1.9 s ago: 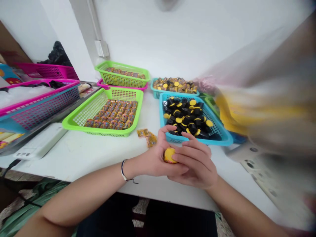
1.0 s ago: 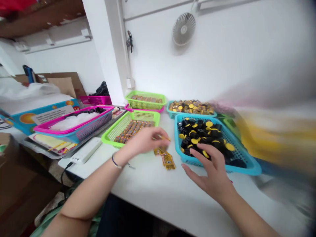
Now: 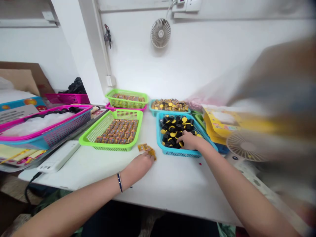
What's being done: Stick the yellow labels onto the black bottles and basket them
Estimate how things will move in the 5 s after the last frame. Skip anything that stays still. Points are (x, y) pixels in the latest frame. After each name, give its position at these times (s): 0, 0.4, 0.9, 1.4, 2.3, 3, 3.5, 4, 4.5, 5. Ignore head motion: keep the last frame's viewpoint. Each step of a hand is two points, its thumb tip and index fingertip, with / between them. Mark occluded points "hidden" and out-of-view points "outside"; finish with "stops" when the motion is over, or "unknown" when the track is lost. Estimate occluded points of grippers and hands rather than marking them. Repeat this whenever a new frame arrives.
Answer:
black bottle with yellow cap: hidden (179, 132) (174, 141) (172, 147) (168, 152) (166, 152) (166, 152) (161, 149) (159, 160) (152, 146)
yellow printed label sleeve: (149, 152) (153, 145) (166, 156) (164, 157) (157, 154) (157, 155) (158, 154) (160, 151) (154, 149) (149, 147)
left hand: (148, 161)/(152, 163) (153, 147)/(154, 148) (165, 157)/(161, 139) (159, 159)/(164, 144) (163, 163)/(156, 147) (165, 162)/(163, 147) (167, 160)/(163, 141) (167, 155)/(154, 135) (170, 167)/(166, 141) (161, 151)/(156, 146)
right hand: (181, 149)/(178, 143) (179, 135)/(176, 131) (177, 144)/(178, 135) (175, 146)/(172, 140) (169, 155)/(170, 147) (166, 158)/(161, 147) (165, 157)/(169, 149) (164, 160)/(163, 145) (162, 170)/(158, 156) (166, 158)/(169, 144)

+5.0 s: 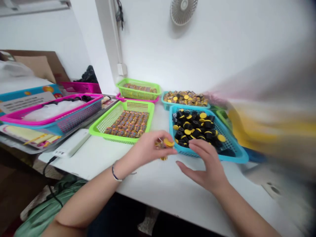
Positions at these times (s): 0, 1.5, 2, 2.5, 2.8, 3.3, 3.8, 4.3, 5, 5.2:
black bottle with yellow cap: hidden hidden (201, 133) (194, 143) (191, 146) (189, 150) (184, 154) (173, 163) stops
yellow printed label sleeve: hidden hidden (175, 143) (183, 158) (182, 157) (176, 153) (179, 155) (175, 169) (171, 165) (171, 167)
right hand: (181, 159)/(188, 144) (177, 132)/(178, 130) (208, 132)/(203, 124) (195, 144)/(194, 135) (194, 146)/(191, 138) (190, 157)/(188, 145) (189, 159)/(183, 147) (178, 169)/(174, 153) (174, 170)/(172, 160) (174, 175)/(174, 164)

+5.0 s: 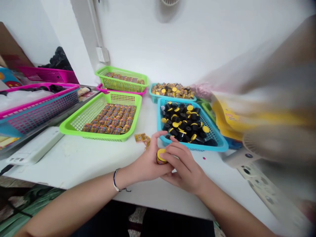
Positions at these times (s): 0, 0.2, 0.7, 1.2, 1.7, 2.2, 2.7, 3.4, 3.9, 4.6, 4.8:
black bottle with yellow cap: (161, 157) (161, 159) (162, 164) (110, 111) hidden hidden hidden hidden hidden hidden hidden
black bottle with yellow cap: hidden hidden hidden hidden hidden hidden (190, 128) (184, 135) (181, 138) (175, 143) (172, 145)
yellow printed label sleeve: hidden hidden hidden hidden hidden (148, 143) (151, 142) (169, 147) (167, 142) (162, 148) (161, 146)
left hand: (173, 168)/(168, 135) (176, 170)/(169, 135) (177, 178)/(170, 136) (120, 116)/(118, 116) (111, 112)/(112, 112) (146, 151)/(149, 153) (153, 143)/(152, 146) (168, 147)/(163, 126) (165, 145)/(160, 121) (170, 154)/(156, 118) (170, 154)/(153, 115)
right hand: (163, 166)/(160, 157) (162, 171)/(162, 161) (165, 177)/(160, 167) (177, 142)/(177, 134) (186, 124)/(182, 122) (166, 127)/(168, 123) (184, 126)/(186, 121) (187, 133)/(183, 124) (187, 136)/(178, 132) (176, 149)/(172, 134) (179, 153)/(172, 135)

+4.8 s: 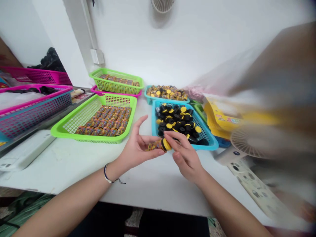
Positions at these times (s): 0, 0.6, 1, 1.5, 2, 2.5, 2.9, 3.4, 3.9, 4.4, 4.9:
black bottle with yellow cap: (165, 145) (164, 150) (163, 151) (162, 151) (156, 158) (156, 158) (155, 164) (158, 171) (157, 175) (126, 121) hidden
yellow printed label sleeve: (155, 146) (155, 152) (154, 152) (161, 156) hidden hidden hidden hidden hidden hidden hidden
left hand: (163, 153)/(147, 116) (166, 159)/(155, 123) (165, 160)/(157, 126) (167, 154)/(154, 134) (171, 168)/(165, 142) (169, 166)/(159, 136) (173, 184)/(171, 141) (170, 191)/(172, 146) (170, 199)/(175, 144) (128, 126)/(129, 121) (99, 117)/(98, 114)
right hand: (172, 152)/(165, 136) (166, 155)/(166, 144) (168, 157)/(164, 148) (163, 159)/(162, 143) (157, 169)/(157, 157) (159, 168)/(152, 161) (157, 180)/(155, 168) (170, 177)/(157, 181) (168, 182)/(154, 179) (167, 148)/(167, 143) (170, 125)/(170, 124)

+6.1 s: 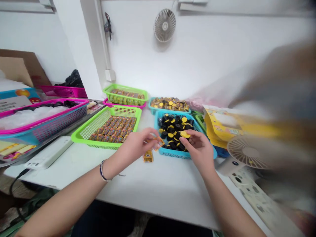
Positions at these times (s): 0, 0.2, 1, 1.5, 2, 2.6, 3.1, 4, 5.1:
black bottle with yellow cap: (184, 139) (184, 141) (169, 152) (165, 153) (162, 154) (160, 157) (155, 160) (149, 145) hidden
yellow printed label sleeve: (159, 140) (167, 156) (164, 158) (155, 155) (154, 156) (158, 159) (152, 163) (145, 144) hidden
left hand: (158, 143)/(158, 141) (167, 154)/(166, 153) (161, 159)/(158, 139) (164, 162)/(151, 132) (166, 165)/(151, 134) (167, 161)/(153, 141) (167, 169)/(161, 145) (156, 150)/(154, 146) (147, 162)/(149, 164)
right hand: (182, 139)/(187, 134) (182, 142)/(189, 139) (172, 152)/(180, 153) (166, 160)/(174, 161) (163, 159)/(171, 161) (159, 164)/(159, 151) (156, 169)/(154, 159) (161, 161)/(162, 152) (164, 153)/(163, 151)

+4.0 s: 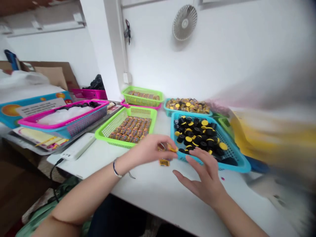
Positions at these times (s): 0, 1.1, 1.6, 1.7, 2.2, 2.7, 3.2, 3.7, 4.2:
black bottle with yellow cap: hidden hidden (193, 135) (198, 137) (202, 144) (200, 146) (201, 144) (190, 156) (185, 160)
yellow printed label sleeve: hidden (160, 154) (165, 153) (171, 152) (163, 162) (162, 169) (179, 159) (178, 161) (169, 158)
yellow printed label sleeve: (165, 162) (165, 162) (165, 162) (165, 162) (163, 170) (165, 174) (168, 170) stops
left hand: (176, 154)/(173, 149) (163, 166)/(165, 168) (165, 154)/(166, 157) (167, 154)/(169, 156) (166, 165)/(160, 162) (154, 181)/(165, 170) (178, 162)/(180, 146) (174, 163)/(177, 142) (181, 174)/(167, 143)
right hand: (180, 166)/(184, 157) (182, 158)/(180, 155) (186, 136)/(186, 130) (192, 137)/(192, 131) (199, 144)/(198, 139) (197, 146)/(196, 140) (202, 147)/(201, 135) (192, 161)/(191, 147) (186, 164)/(189, 155)

